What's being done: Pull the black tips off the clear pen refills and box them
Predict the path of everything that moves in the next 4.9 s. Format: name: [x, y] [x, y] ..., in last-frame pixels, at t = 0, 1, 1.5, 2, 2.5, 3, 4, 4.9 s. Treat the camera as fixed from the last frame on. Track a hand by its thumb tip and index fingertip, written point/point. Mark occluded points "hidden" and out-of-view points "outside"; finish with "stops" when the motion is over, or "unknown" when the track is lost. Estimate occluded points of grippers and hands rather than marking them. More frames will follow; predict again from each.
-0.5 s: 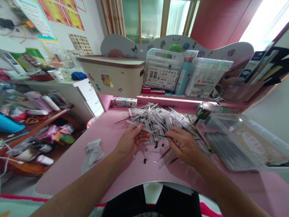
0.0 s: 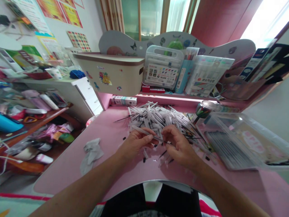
translucent pen barrel: [145, 133] [142, 127] [144, 130] [144, 131] [145, 131] [144, 131] [145, 132] [132, 123]
left hand: [155, 136]/[153, 134] [144, 128]/[144, 126] [150, 131]/[150, 129] [152, 133]/[151, 130] [153, 134]/[152, 131] [152, 134]/[152, 131] [153, 135]/[153, 133] [139, 122]/[138, 127]
right hand: [168, 146]/[163, 137] [151, 153]/[147, 155] [162, 136]/[160, 134] [163, 135]/[162, 136] [164, 134]/[162, 137] [163, 135]/[161, 136] [163, 135]/[162, 141] [170, 130]/[167, 130]

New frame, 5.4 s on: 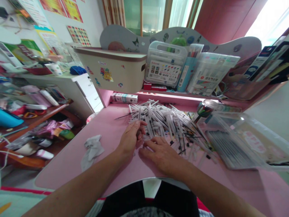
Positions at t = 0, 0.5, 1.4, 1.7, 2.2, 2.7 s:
translucent pen barrel: [138, 130] [150, 128] [162, 131] [160, 135] [159, 135] [158, 137]
small clear pen cap: [157, 140] [168, 127] hidden hidden hidden hidden
left hand: [141, 121]/[145, 125] [154, 132]/[155, 131] [158, 139]/[160, 142] [158, 140]/[163, 143] [156, 140]/[161, 145] [155, 141]/[157, 136]
right hand: [146, 156]/[141, 153] [167, 130]/[165, 130] [172, 124]/[170, 125] [167, 130]/[167, 131] [165, 131]/[163, 132] [163, 136]/[162, 138]

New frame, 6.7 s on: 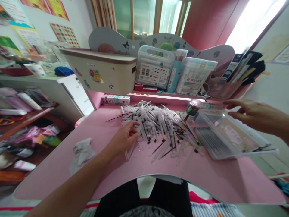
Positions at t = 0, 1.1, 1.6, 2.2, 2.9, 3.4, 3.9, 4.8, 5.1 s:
translucent pen barrel: [143, 133] [146, 145] [146, 147] [149, 149] [149, 137] [153, 138] [151, 131] [154, 133] [154, 134]
thin black pen refill: [158, 148] [158, 148] [153, 147] [170, 123] [175, 120] [168, 124] [158, 118] hidden hidden
left hand: [140, 133]/[140, 126] [142, 137]/[147, 135] [145, 140]/[151, 139] [151, 146]/[151, 145] [147, 143]/[151, 136] [150, 145]/[154, 137] [147, 141]/[152, 133] stops

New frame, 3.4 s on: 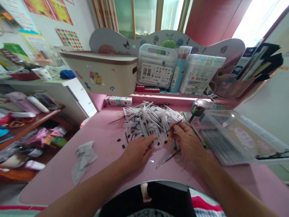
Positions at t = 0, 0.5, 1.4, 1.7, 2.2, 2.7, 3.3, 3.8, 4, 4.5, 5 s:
translucent pen barrel: [156, 141] [154, 134] [156, 136] [157, 137] [158, 138] [158, 138] [158, 139] [159, 140] [159, 140] [156, 138] [157, 138]
thin black pen refill: [172, 128] [161, 120] hidden hidden hidden hidden hidden hidden hidden hidden hidden
left hand: [152, 149]/[157, 140] [150, 145]/[154, 136] stops
right hand: [174, 125]/[171, 127] [166, 137]/[160, 131] [167, 135]/[163, 132] [166, 136]/[164, 134] [167, 133]/[169, 143] [166, 134]/[167, 142] [167, 137]/[168, 140] [166, 134]/[168, 144] [167, 133]/[169, 143] [179, 160]/[174, 161] [175, 136]/[176, 135]

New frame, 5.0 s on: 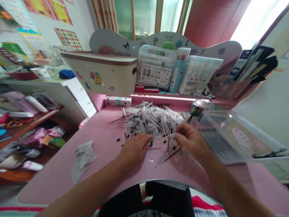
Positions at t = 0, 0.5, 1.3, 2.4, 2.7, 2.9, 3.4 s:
translucent pen barrel: [156, 138] [156, 138] [152, 136] [146, 134] [146, 134] stops
left hand: [148, 143]/[153, 139] [149, 143]/[153, 140] [147, 142]/[151, 139] [149, 134]/[144, 131] [150, 134]/[145, 132] [149, 135]/[144, 133] [150, 137]/[147, 136]
right hand: [173, 136]/[175, 134] [168, 137]/[168, 136] [173, 130]/[173, 130] [162, 142]/[164, 140] [161, 141]/[164, 141] [161, 141]/[164, 142] [158, 146]/[162, 145]

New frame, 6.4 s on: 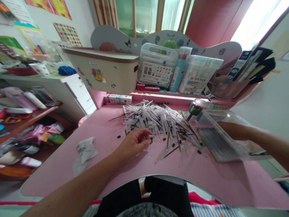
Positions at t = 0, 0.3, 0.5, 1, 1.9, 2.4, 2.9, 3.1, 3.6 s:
translucent pen barrel: [161, 154] [161, 154] [161, 154] [160, 156] [152, 140] [145, 140] [136, 125] [131, 122] [130, 122]
thin black pen refill: [171, 152] [171, 152] [171, 152] hidden hidden hidden [155, 130] [156, 132] [154, 134]
left hand: [151, 142]/[152, 137] [151, 141]/[151, 136] [149, 140]/[151, 136] [151, 140]/[151, 137] [150, 144]/[158, 132] [151, 141]/[155, 138] [144, 128]/[145, 126] [131, 119]/[134, 120] [128, 119]/[130, 121]

